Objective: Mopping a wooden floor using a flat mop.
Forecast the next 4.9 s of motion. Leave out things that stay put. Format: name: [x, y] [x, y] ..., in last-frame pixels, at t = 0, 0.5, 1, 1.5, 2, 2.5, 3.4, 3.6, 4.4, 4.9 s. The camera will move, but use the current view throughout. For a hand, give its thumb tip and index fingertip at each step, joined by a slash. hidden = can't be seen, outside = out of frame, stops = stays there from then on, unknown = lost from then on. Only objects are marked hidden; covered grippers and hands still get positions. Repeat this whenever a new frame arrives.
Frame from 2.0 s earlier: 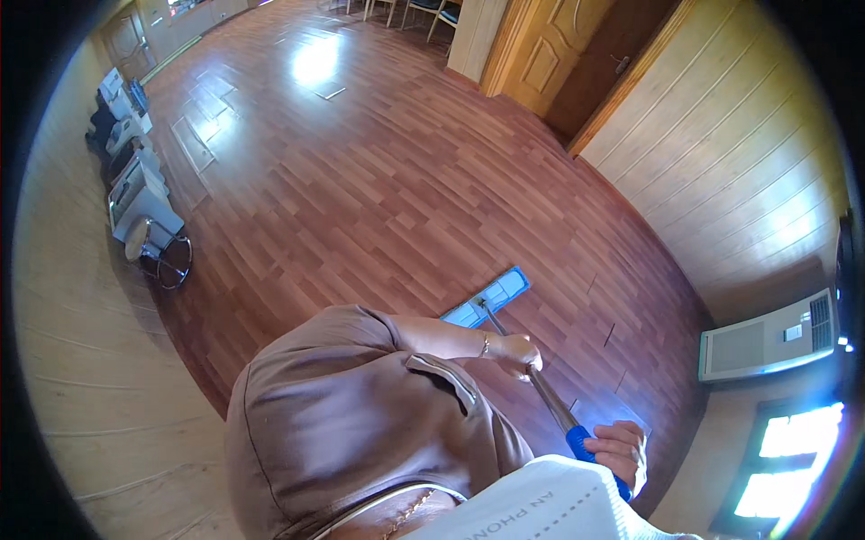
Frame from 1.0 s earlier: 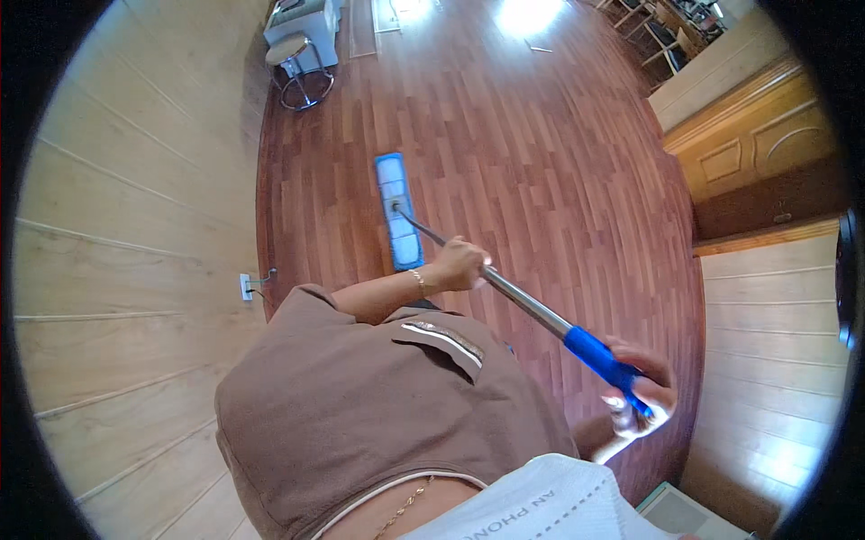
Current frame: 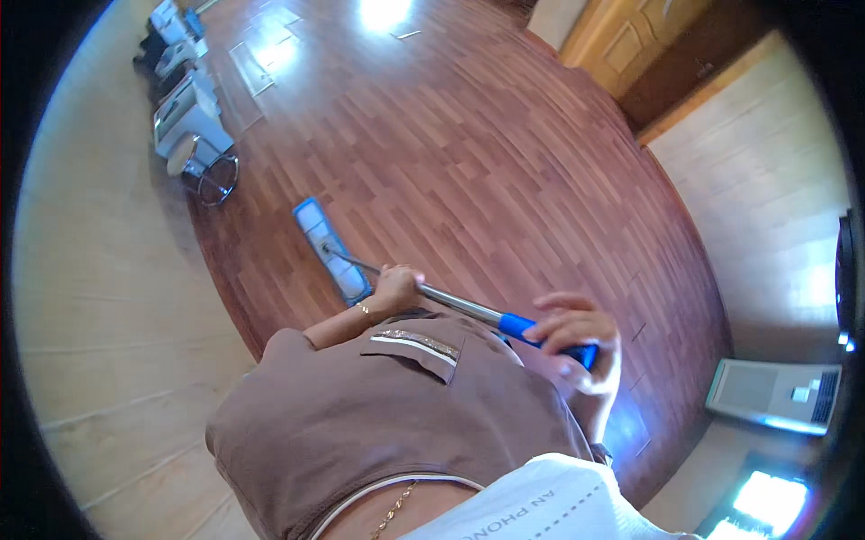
blue flat mop with metal handle: [427, 290] [564, 367] [581, 413] [571, 302] [470, 238] [357, 274] [430, 305] [495, 318] [570, 331] [487, 224]
left hand: [422, 297]/[415, 292] [544, 365]/[546, 354] [566, 408]/[564, 407] [563, 301]/[560, 297] [466, 238]/[462, 231] [360, 270]/[356, 268] [427, 302]/[421, 297] [484, 314]/[477, 304] [560, 320]/[559, 316] [490, 224]/[486, 222]
right hand: [550, 372]/[548, 353] [593, 508]/[609, 489] [566, 534]/[594, 523] [569, 384]/[580, 383] [507, 329]/[515, 325] [433, 327]/[435, 322] [556, 378]/[561, 370] [598, 461]/[607, 419] [582, 416]/[582, 421] [510, 292]/[511, 292]

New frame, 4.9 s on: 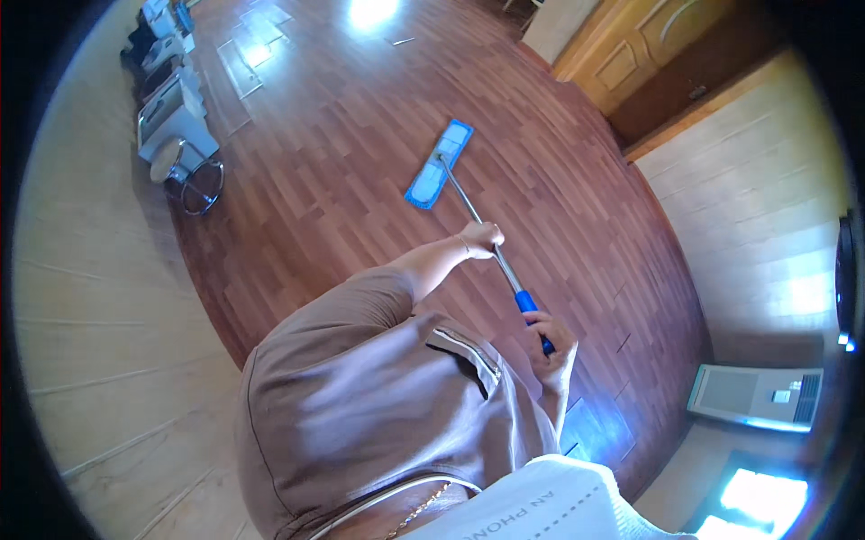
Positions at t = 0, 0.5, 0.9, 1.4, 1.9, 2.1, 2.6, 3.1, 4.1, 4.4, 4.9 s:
blue flat mop with metal handle: [499, 255] [397, 236] [335, 269] [329, 320] [384, 330] [395, 318] [341, 233] [326, 156] [497, 115] [504, 149] [511, 192]
left hand: [494, 249]/[490, 247] [399, 234]/[396, 232] [338, 266]/[336, 264] [335, 296]/[328, 308] [391, 292]/[380, 306] [403, 279]/[392, 290] [355, 210]/[348, 213] [331, 154]/[332, 156] [395, 90]/[436, 69] [430, 105]/[431, 106] [478, 168]/[480, 164]
right hand: [532, 332]/[533, 332] [453, 292]/[453, 285] [408, 309]/[401, 301] [414, 331]/[409, 333] [490, 413]/[497, 396] [485, 424]/[488, 404] [390, 285]/[396, 271] [341, 200]/[348, 191] [398, 123]/[415, 106] [425, 151]/[430, 140] [496, 197]/[498, 198]

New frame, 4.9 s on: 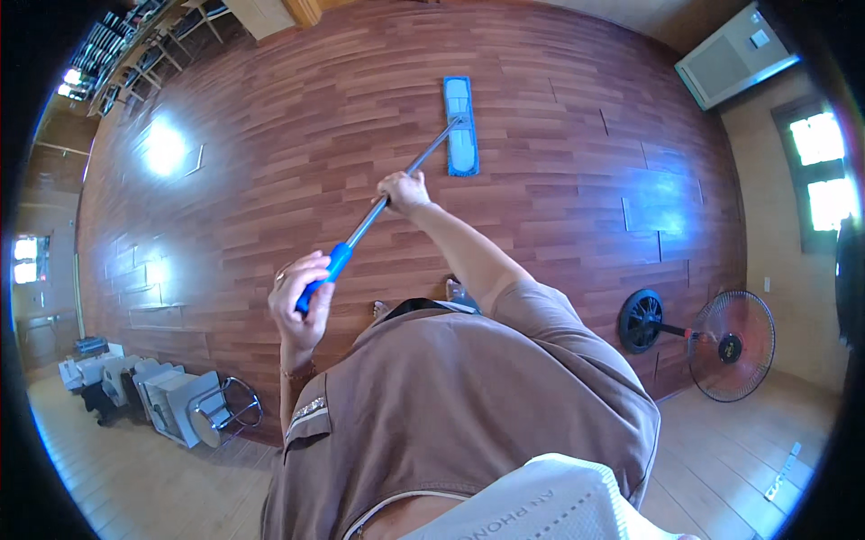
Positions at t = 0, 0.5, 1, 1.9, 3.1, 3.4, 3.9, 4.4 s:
blue flat mop with metal handle: [378, 208] [495, 206] [553, 300] [553, 348] [383, 235] [283, 296] [257, 323] [399, 336]
left hand: [329, 280]/[325, 276] [445, 259]/[438, 259] [495, 323]/[486, 302] [537, 361]/[521, 348] [365, 355]/[345, 364] [278, 434]/[257, 437] [217, 521]/[199, 486] [202, 500]/[204, 448]
right hand: [380, 201]/[382, 198] [480, 199]/[490, 201] [531, 280]/[539, 290] [541, 329]/[544, 340] [378, 234]/[391, 226] [305, 285]/[301, 276] [288, 307]/[287, 303] [402, 317]/[403, 315]

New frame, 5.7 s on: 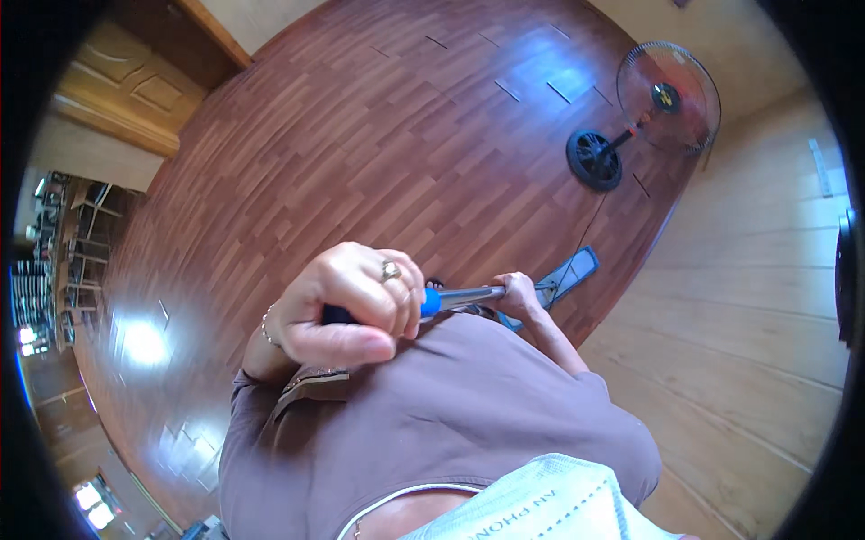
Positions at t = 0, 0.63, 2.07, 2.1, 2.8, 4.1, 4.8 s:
blue flat mop with metal handle: [487, 293] [364, 307] [309, 353] [304, 357] [322, 466] [277, 433] [303, 329]
left hand: [388, 357]/[365, 347] outside/[330, 527] [348, 298]/[339, 302] [343, 303]/[334, 307] [342, 416]/[336, 423] [287, 415]/[278, 413] [328, 298]/[327, 296]
right hand: [483, 294]/[494, 293] [376, 294]/[386, 281] [368, 496]/[336, 429] [362, 491]/[330, 427] [266, 493]/[232, 470] [310, 449]/[300, 441] [356, 426]/[363, 395]

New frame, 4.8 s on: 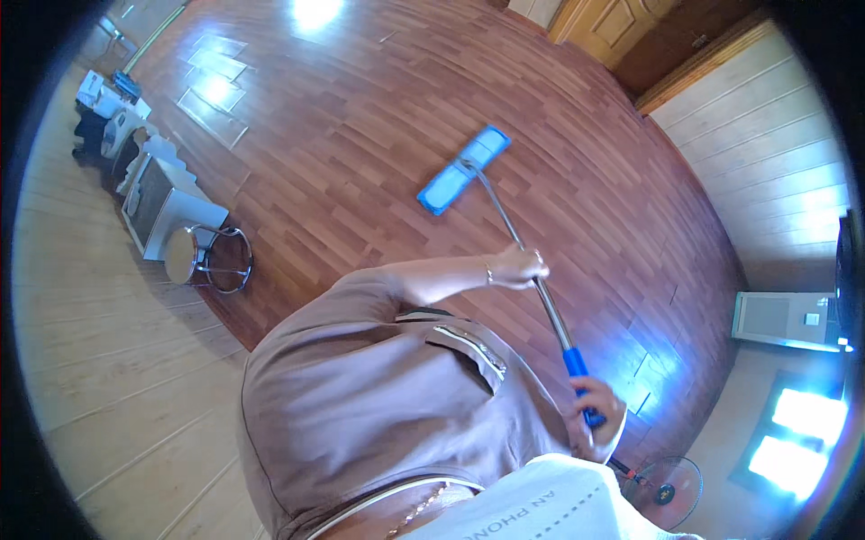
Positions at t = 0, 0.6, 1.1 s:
blue flat mop with metal handle: [541, 288] [587, 308] [586, 260]
left hand: [529, 280]/[531, 279] [575, 358]/[583, 353] [572, 250]/[569, 251]
right hand: [566, 418]/[575, 406] [620, 463]/[601, 463] [610, 336]/[608, 337]

